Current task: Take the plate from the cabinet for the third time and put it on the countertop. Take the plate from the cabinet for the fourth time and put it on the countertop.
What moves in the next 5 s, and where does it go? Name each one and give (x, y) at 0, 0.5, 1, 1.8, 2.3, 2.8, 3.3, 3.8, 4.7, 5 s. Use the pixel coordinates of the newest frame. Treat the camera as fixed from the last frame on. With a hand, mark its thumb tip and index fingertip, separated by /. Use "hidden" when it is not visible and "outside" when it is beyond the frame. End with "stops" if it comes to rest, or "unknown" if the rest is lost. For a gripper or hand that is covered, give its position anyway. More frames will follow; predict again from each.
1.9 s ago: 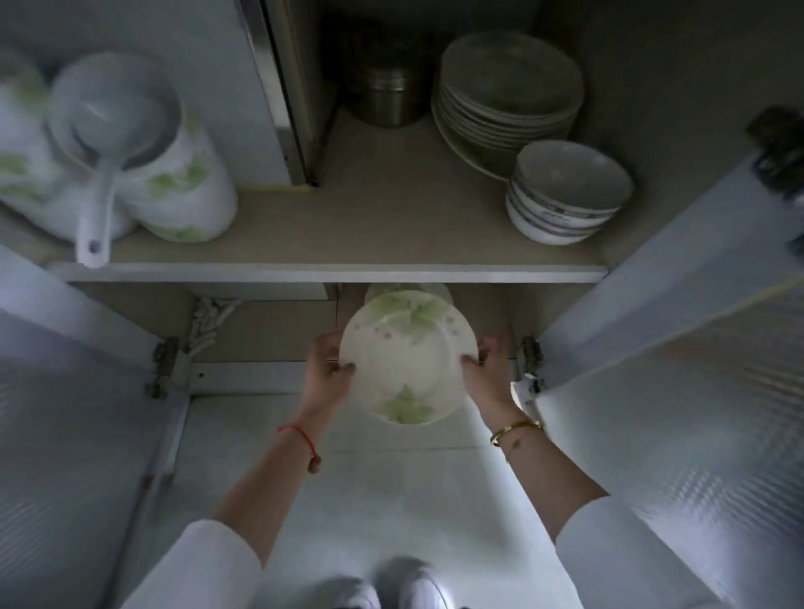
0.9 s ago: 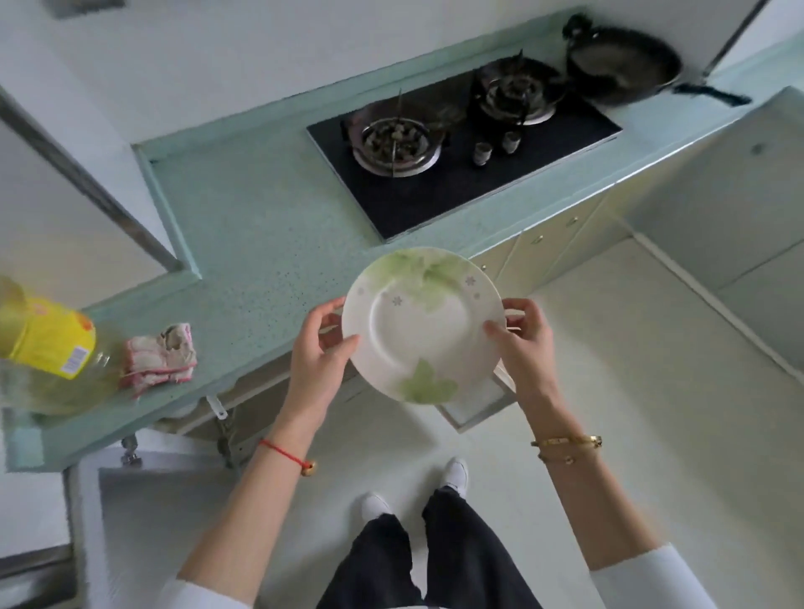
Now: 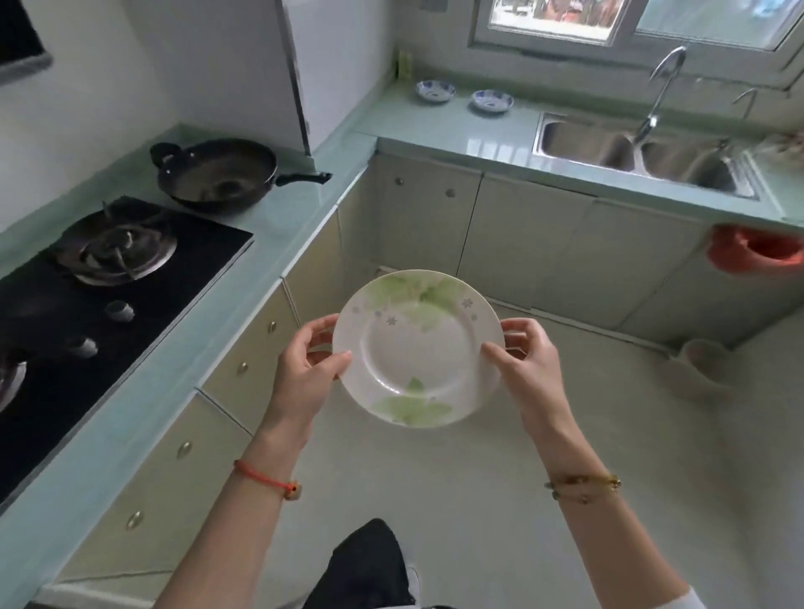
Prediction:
white plate with green leaf pattern: (418, 349) (448, 197) (451, 120) (429, 88) (415, 107) (413, 113) (415, 110) (415, 110) hidden hidden
left hand: (347, 353)/(343, 316) (402, 195)/(401, 173) (419, 122)/(416, 103) (406, 93)/(401, 84) (395, 112)/(391, 105) (392, 120)/(390, 112) (387, 102)/(380, 97) (399, 100)/(388, 95) (528, 272)/(518, 277) (606, 381)/(603, 399)
right hand: (486, 345)/(494, 328) (497, 202)/(500, 195) (486, 126)/(489, 119) (457, 89)/(456, 88) (439, 108)/(439, 109) (438, 112)/(438, 113) (442, 100)/(443, 103) (433, 83)/(428, 84) (455, 220)/(451, 222) (487, 313)/(484, 323)

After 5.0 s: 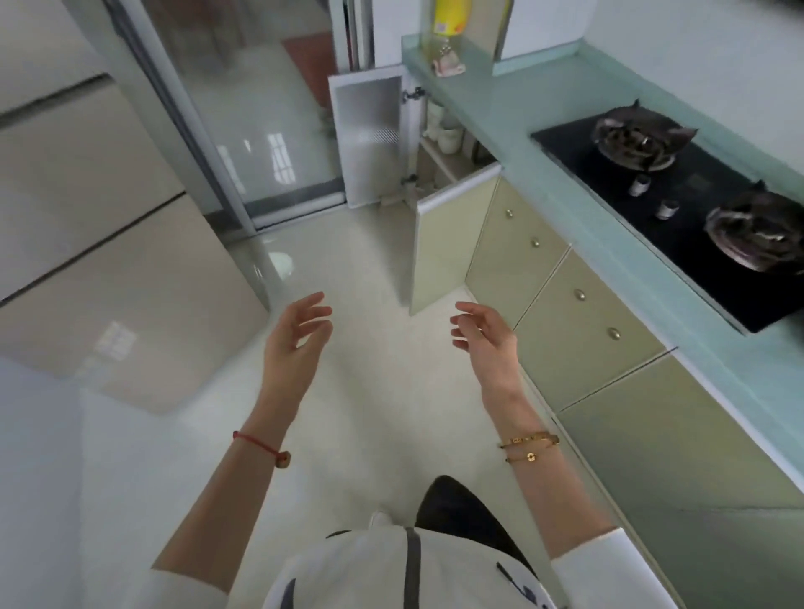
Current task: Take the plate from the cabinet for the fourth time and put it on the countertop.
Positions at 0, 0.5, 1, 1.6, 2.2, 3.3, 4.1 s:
left hand: (327, 327)/(324, 298) (285, 185)/(279, 166) (310, 91)/(308, 76) (366, 64)/(374, 60) (424, 146)/(430, 146) (459, 226)/(464, 224) (440, 214)/(449, 210)
right hand: (464, 324)/(457, 310) (384, 177)/(377, 166) (380, 100)/(378, 97) (415, 97)/(417, 98) (449, 175)/(449, 177) (477, 246)/(485, 250) (460, 240)/(465, 236)

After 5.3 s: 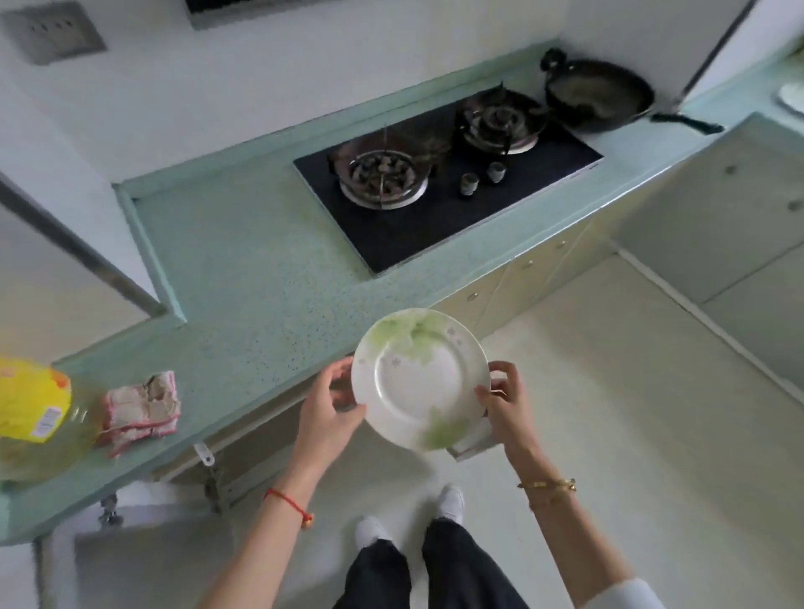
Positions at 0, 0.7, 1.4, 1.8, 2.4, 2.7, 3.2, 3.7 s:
white plate with green leaf pattern: (421, 379) outside outside outside outside outside outside outside
left hand: (371, 404)/(358, 361) (762, 323)/(774, 276) outside outside outside outside outside outside
right hand: (480, 394)/(481, 373) outside outside outside outside outside outside outside

